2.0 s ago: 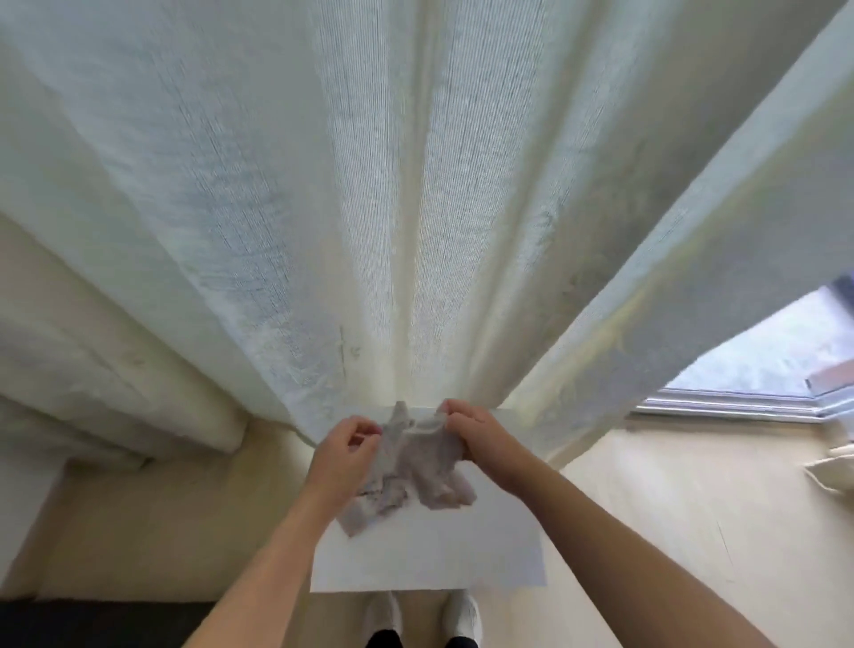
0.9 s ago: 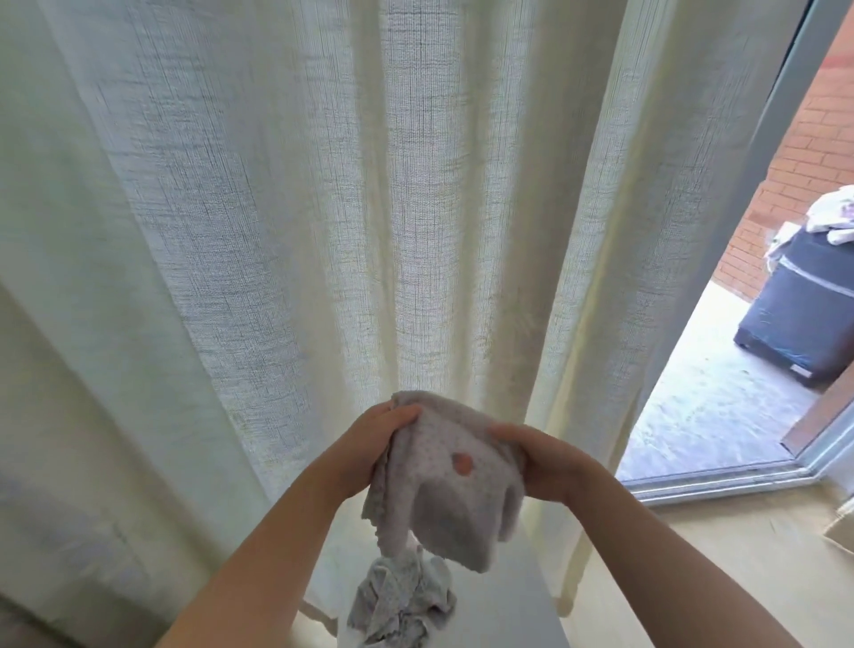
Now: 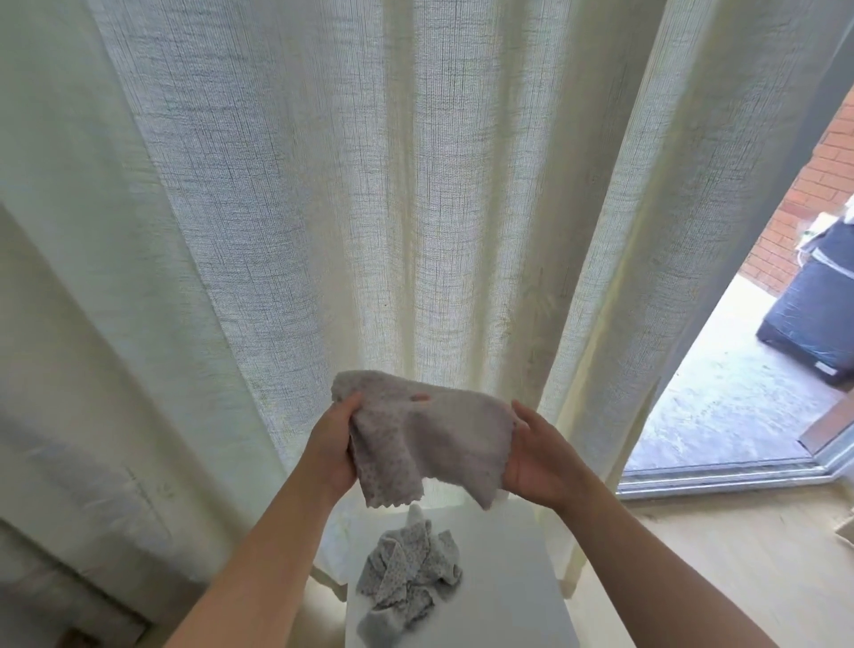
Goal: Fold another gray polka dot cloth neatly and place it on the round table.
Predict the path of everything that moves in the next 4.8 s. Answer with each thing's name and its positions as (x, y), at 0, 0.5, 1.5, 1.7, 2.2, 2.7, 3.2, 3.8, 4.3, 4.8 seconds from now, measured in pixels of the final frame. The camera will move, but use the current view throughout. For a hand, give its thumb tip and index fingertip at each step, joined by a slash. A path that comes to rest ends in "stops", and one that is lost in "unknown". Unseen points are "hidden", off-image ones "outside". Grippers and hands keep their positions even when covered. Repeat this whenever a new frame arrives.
gray polka dot cloth: (427, 434) (430, 454) (437, 419) (469, 449) (453, 455) (444, 440) (441, 439) (446, 417) (446, 453) (461, 430)
left hand: (366, 389)/(385, 397) (360, 414)/(373, 422) (375, 461)/(394, 410) (452, 434)/(456, 421) (446, 424)/(451, 410) (436, 403)/(417, 399) (416, 398)/(402, 395) (417, 392)/(424, 395) (415, 423)/(420, 421) (394, 411)/(411, 418)
right hand: (488, 401)/(454, 411) (494, 429)/(481, 427) (494, 380)/(485, 346) (456, 378)/(432, 347) (473, 402)/(469, 401) (464, 379)/(476, 361) (465, 373)/(471, 376) (476, 337)/(456, 347) (462, 417)/(448, 414) (497, 405)/(493, 409)

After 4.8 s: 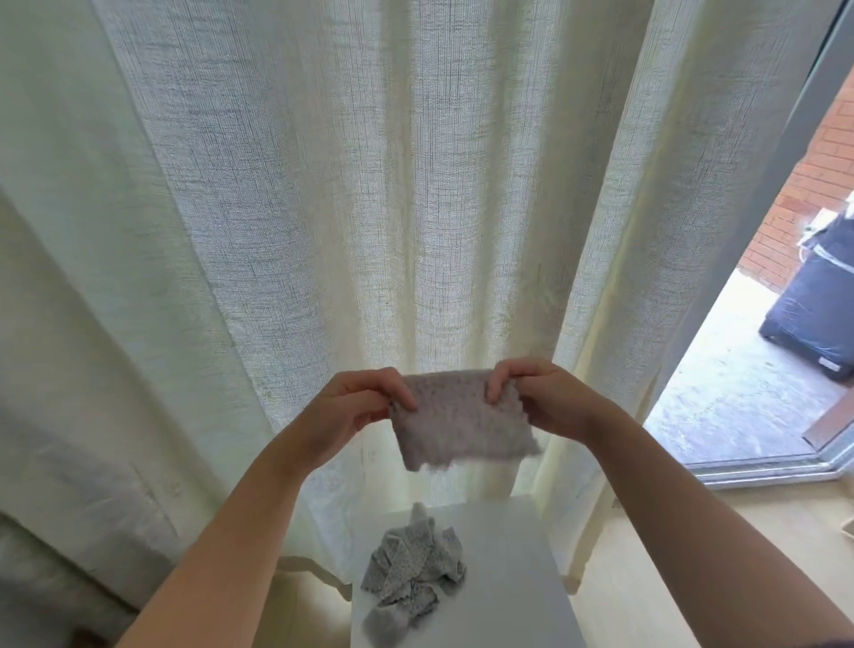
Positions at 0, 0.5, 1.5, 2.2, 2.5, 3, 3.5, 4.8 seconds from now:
gray polka dot cloth: (460, 421) (436, 450) (433, 460) (428, 465) (425, 451) (428, 448) (428, 423) (802, 514)
left hand: (395, 402)/(412, 409) (415, 400)/(440, 387) (417, 436)/(410, 431) (395, 447)/(379, 451) (393, 436)/(377, 437) (395, 432)/(370, 434) (405, 436)/(402, 422) (733, 448)/(752, 473)
right hand: (496, 397)/(492, 400) (452, 412)/(448, 407) (466, 455)/(440, 433) (459, 445)/(473, 446) (459, 432)/(469, 434) (467, 427)/(471, 425) (448, 391)/(441, 393) (820, 467)/(808, 482)

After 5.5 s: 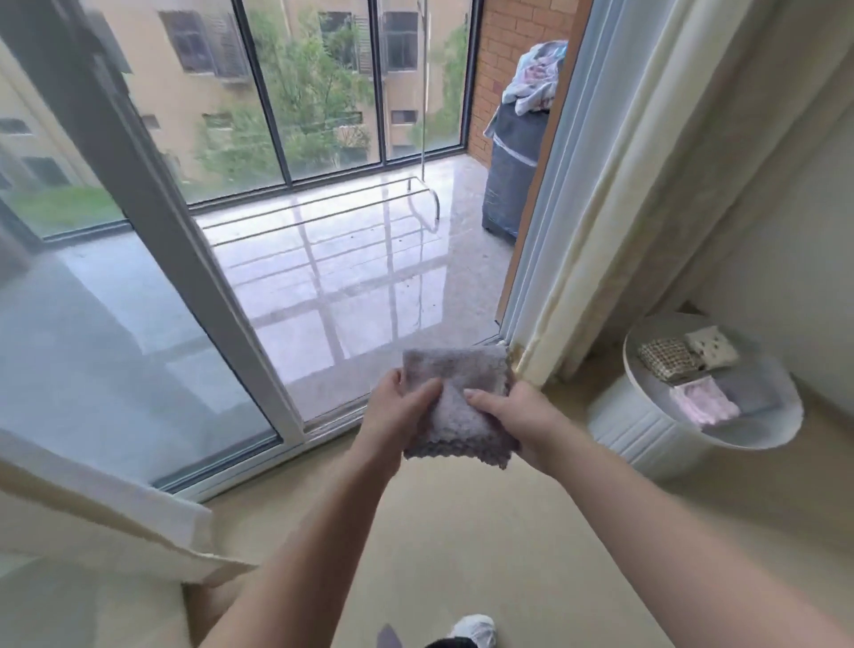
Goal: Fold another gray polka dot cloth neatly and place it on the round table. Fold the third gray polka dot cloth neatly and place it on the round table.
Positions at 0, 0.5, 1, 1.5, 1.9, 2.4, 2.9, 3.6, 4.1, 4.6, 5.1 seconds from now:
gray polka dot cloth: (456, 404) (732, 336) (794, 312) (798, 352) (768, 392) (747, 393) (750, 389) (829, 389) outside hidden hidden
left hand: (436, 380)/(430, 378) (713, 342)/(696, 339) (771, 303)/(762, 319) (782, 349)/(789, 349) (752, 392)/(755, 395) (733, 394)/(725, 395) (725, 375)/(724, 380) (823, 342)/(823, 342) (780, 415)/(788, 407) (354, 557)/(375, 538) outside
right hand: (461, 395)/(465, 383) (742, 344)/(730, 339) (803, 316)/(791, 315) (809, 350)/(806, 353) (779, 386)/(778, 388) (758, 386)/(757, 389) (746, 373)/(737, 374) (839, 326)/(831, 328) (775, 371)/(767, 377) (401, 457)/(394, 463) (59, 627)/(41, 639)

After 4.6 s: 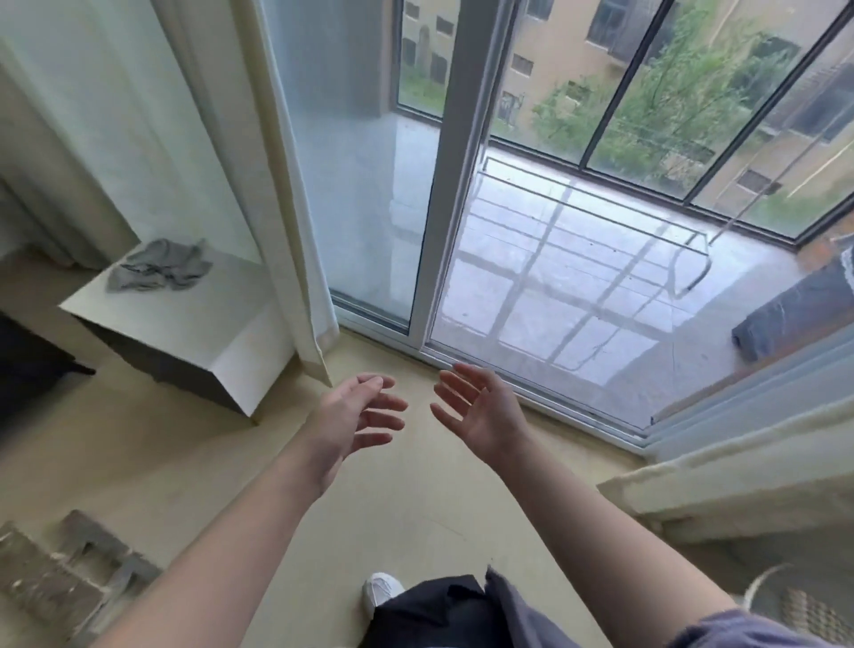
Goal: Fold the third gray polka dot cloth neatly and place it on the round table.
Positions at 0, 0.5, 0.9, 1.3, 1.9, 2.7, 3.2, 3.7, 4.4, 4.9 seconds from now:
gray polka dot cloth: (157, 261) (157, 261) (157, 261) (157, 261) (167, 254) (57, 159) (71, 102) (53, 130) (29, 102) (43, 91)
left hand: (375, 381)/(395, 387) (146, 258)/(161, 262) (94, 216)/(102, 216) (104, 243)/(105, 244) (144, 253)/(144, 258) (37, 128)/(24, 117) (32, 76)/(33, 81) (43, 85)/(52, 103) outside outside
right hand: (458, 372)/(450, 370) (243, 278)/(235, 276) (179, 226)/(175, 227) (153, 231)/(151, 233) (159, 260)/(160, 260) (79, 153)/(77, 163) (89, 69)/(79, 84) (50, 88)/(62, 113) (78, 116)/(39, 97) (84, 96)/(68, 83)

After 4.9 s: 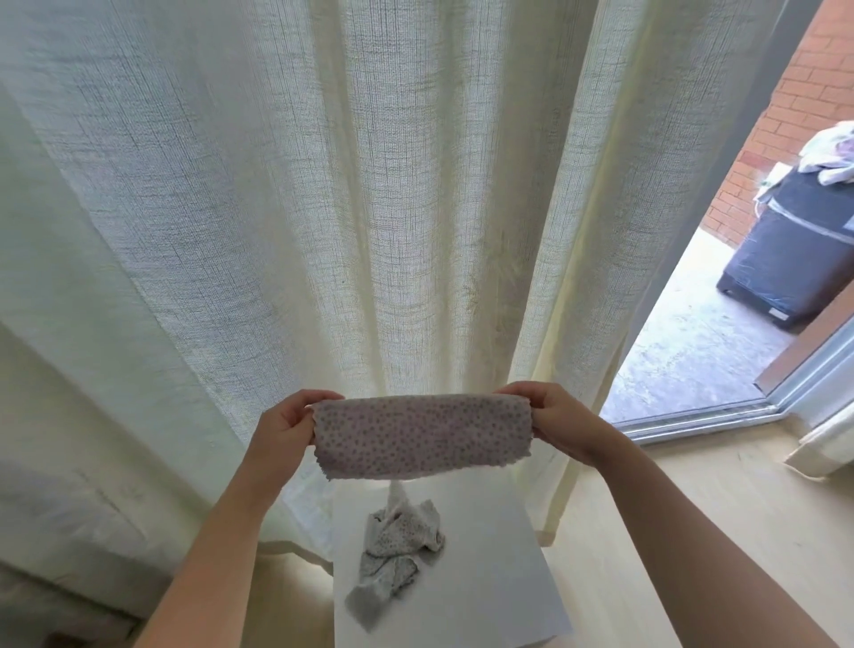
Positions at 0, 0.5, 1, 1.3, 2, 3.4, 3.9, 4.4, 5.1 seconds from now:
gray polka dot cloth: (423, 434) (410, 421) (403, 439) (438, 444) (421, 422) (449, 461) (643, 457) outside outside
left hand: (317, 410)/(344, 405) (300, 417)/(321, 417) (356, 477)/(364, 429) (412, 430)/(410, 427) (396, 412)/(402, 408) (452, 410)/(453, 381) (616, 450)/(610, 447) outside/(853, 421) outside
right hand: (504, 411)/(485, 407) (515, 405)/(491, 411) (456, 397)/(436, 369) (452, 427)/(444, 410) (446, 365)/(439, 373) (465, 440)/(471, 446) (663, 445)/(658, 394) outside outside

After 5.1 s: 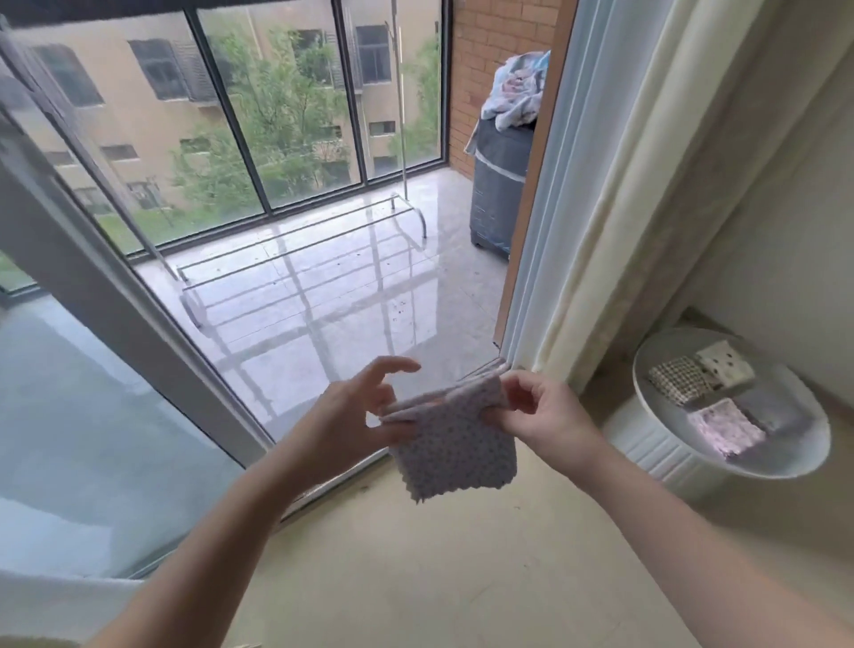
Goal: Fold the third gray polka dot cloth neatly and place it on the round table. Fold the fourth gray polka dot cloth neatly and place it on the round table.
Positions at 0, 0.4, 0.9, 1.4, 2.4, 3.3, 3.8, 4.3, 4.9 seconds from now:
gray polka dot cloth: (454, 438) (727, 393) (838, 340) (833, 352) (773, 405) (773, 405) hidden hidden hidden
left hand: (418, 428)/(416, 384) (717, 374)/(688, 379) (811, 316)/(824, 318) (802, 342)/(802, 342) (782, 405)/(758, 400) (834, 583)/(848, 567) outside outside outside
right hand: (479, 414)/(481, 398) (718, 359)/(725, 364) (848, 332)/(843, 326) (844, 334)/(847, 342) (799, 388)/(791, 389) (787, 499)/(787, 504) (438, 608)/(432, 628) outside outside

